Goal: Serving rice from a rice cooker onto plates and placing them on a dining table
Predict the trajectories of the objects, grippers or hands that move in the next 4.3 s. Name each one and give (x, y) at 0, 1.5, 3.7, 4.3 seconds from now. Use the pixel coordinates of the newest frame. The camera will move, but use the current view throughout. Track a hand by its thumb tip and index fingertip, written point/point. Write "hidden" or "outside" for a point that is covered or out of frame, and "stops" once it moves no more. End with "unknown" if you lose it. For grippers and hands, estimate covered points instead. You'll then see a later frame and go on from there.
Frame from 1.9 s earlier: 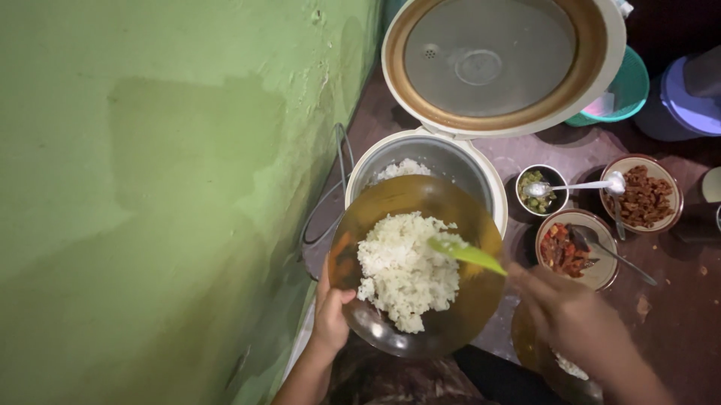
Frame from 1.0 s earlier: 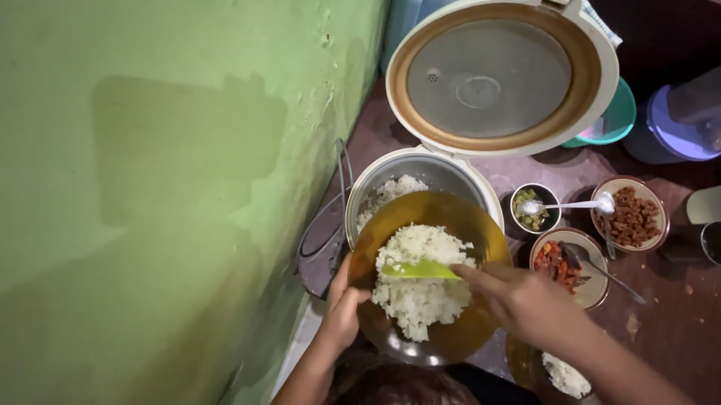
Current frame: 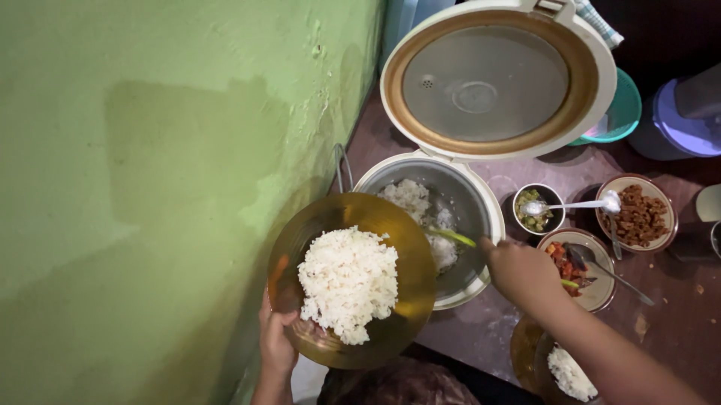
amber glass plate with large rice portion: (351, 281) (333, 306) (323, 350) (453, 353)
green rice paddle: (462, 240) (508, 221) (420, 203) (469, 204)
white rice cooker lid: (497, 79) (497, 79) (427, 233) (430, 227)
left hand: (293, 313)/(286, 261) (272, 328)/(266, 267) (258, 385)/(254, 319) (350, 355)/(353, 291)
right hand: (513, 258)/(482, 236) (523, 250)/(514, 250) (419, 191)/(423, 192) (589, 307)/(531, 257)

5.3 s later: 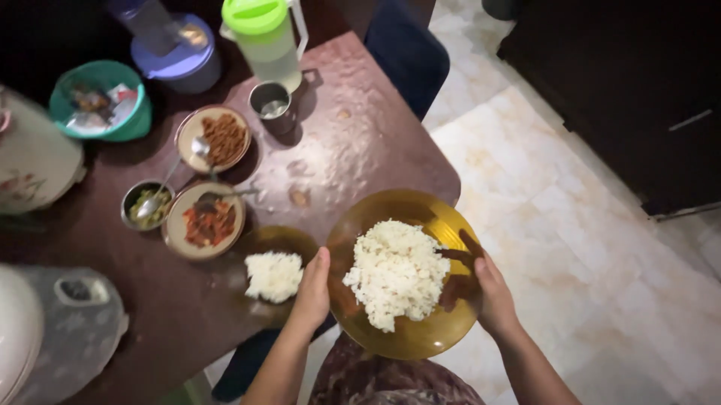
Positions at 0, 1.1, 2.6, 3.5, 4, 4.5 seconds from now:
amber glass plate with large rice portion: (403, 273) (371, 100) (351, 90) stops
dark blue chair: (250, 362) (250, 362) (250, 362) (291, 341) (288, 375) outside
left hand: (324, 249)/(348, 239) (342, 132)/(339, 132) (305, 328)/(301, 314) (274, 344)/(268, 365) (268, 387)/(267, 397) outside
right hand: (477, 255)/(463, 230) (388, 68)/(384, 71) (361, 207)/(355, 207) (334, 300)/(341, 308) (345, 332)/(346, 335) outside

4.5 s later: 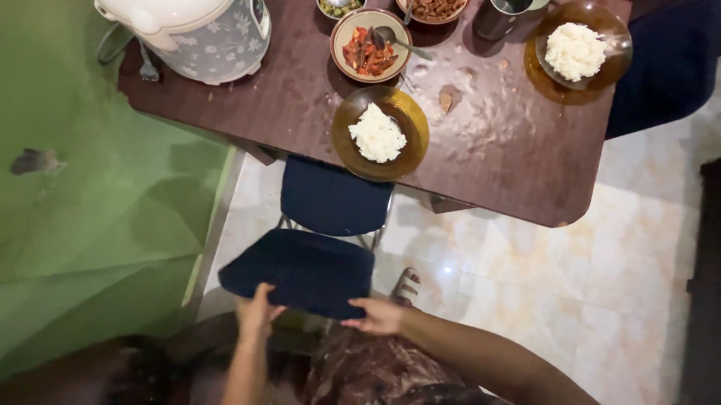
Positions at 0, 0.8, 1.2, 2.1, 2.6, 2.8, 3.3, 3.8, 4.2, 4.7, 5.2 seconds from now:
amber glass plate with small rice portion: (380, 133) (380, 133) (394, 122) (384, 115) stops
dark blue chair: (310, 259) (311, 253) (309, 252) (322, 213) stops
dark blue chair: (667, 73) (667, 73) (667, 73) (667, 73) (667, 73) (646, 67) (678, 71) outside outside stops
left hand: (269, 282)/(263, 280) (265, 276)/(243, 278) (264, 273)/(237, 291) (401, 135)/(387, 121) (562, 60)/(566, 52) (634, 76)/(638, 69) outside/(710, 70) outside (681, 32)/(669, 29) (546, 25)/(516, 10) (548, 5)/outside
right hand: (348, 301)/(348, 304) (415, 190)/(416, 183) (424, 148)/(426, 141) (561, 88)/(558, 88) (706, 67)/outside (681, 53)/(691, 56) (700, 79)/(705, 74) outside outside outside outside

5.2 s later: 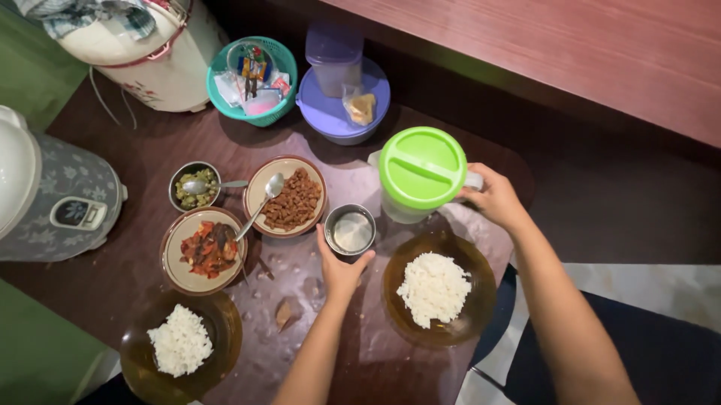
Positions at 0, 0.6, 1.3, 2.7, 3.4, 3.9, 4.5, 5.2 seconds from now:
amber glass plate with large rice portion: (437, 288) (437, 288) (437, 288) (437, 288) (437, 288) (410, 288) (407, 298) (407, 298)
pitcher with green lid: (421, 174) (449, 136) (448, 137) (440, 123) (436, 107) (429, 115) stops
steel cup: (349, 231) (349, 229) (374, 214) (378, 207) stops
bowl of red chili dish: (204, 250) (204, 250) (204, 250) (204, 250) (204, 250) (204, 250) (204, 250) (221, 246)
left hand: (373, 255)/(317, 224) (371, 252)/(326, 219) (388, 240)/(349, 205) (393, 236)/(355, 192) (391, 235)/(355, 193) (361, 290)/(362, 284) (344, 308)/(334, 295) (174, 255)/(169, 243)
right hand: (450, 193)/(461, 176) (475, 156)/(486, 145) (484, 151)/(491, 146) (439, 165)/(497, 128) (437, 147)/(490, 112) (454, 249)/(451, 244) (466, 274)/(467, 265) (326, 211)/(334, 209)

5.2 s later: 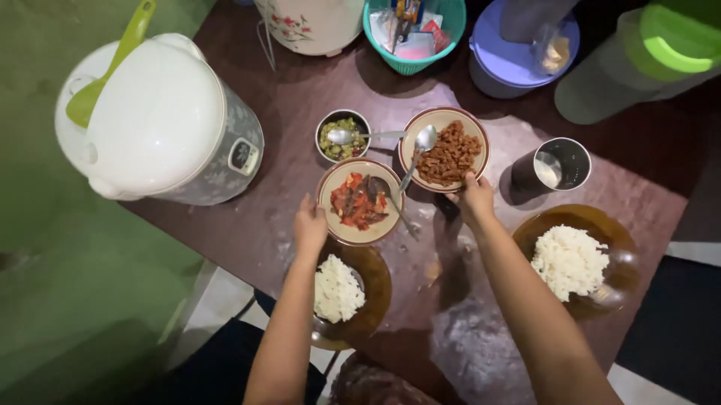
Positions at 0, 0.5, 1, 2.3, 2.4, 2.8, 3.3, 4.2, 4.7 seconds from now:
bowl of brown fried tempeh: (444, 150) (459, 179) (461, 186) (461, 167) stops
bowl of red chili dish: (360, 201) (366, 199) (370, 199) (372, 196) stops
small steel bowl of green vegetables: (342, 137) (342, 137) (341, 138) (397, 131) stops
left hand: (321, 207)/(310, 195) (327, 201)/(328, 191) (318, 155)/(310, 142) (342, 173)/(344, 167) (339, 169)/(340, 161) (284, 251)/(292, 248) (284, 255)/(288, 253) (241, 310)/(242, 306) (385, 396)/(386, 391)
right hand: (469, 170)/(469, 169) (485, 207)/(484, 203) (487, 214)/(487, 210) (483, 198)/(485, 195) (483, 202)/(483, 200) (394, 282)/(391, 277) (377, 277)/(377, 271) (438, 322)/(428, 317) (528, 390)/(513, 380)

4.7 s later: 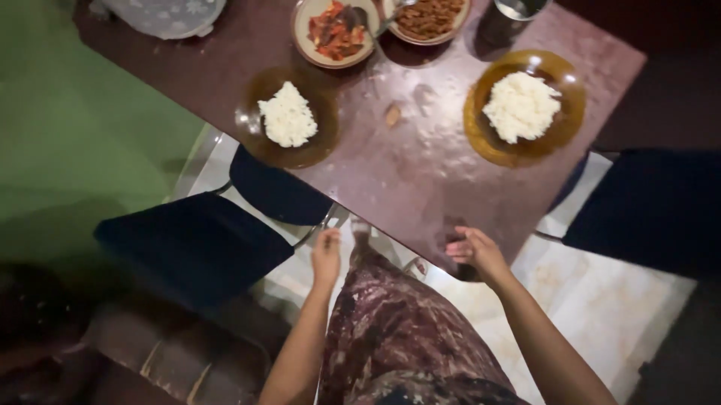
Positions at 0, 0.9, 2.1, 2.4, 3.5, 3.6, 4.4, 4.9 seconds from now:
left hand: (336, 234)/(338, 231) (642, 333)/(648, 331) outside outside outside outside outside outside
right hand: (467, 231)/(457, 229) (663, 393)/(640, 372) outside outside outside outside outside outside

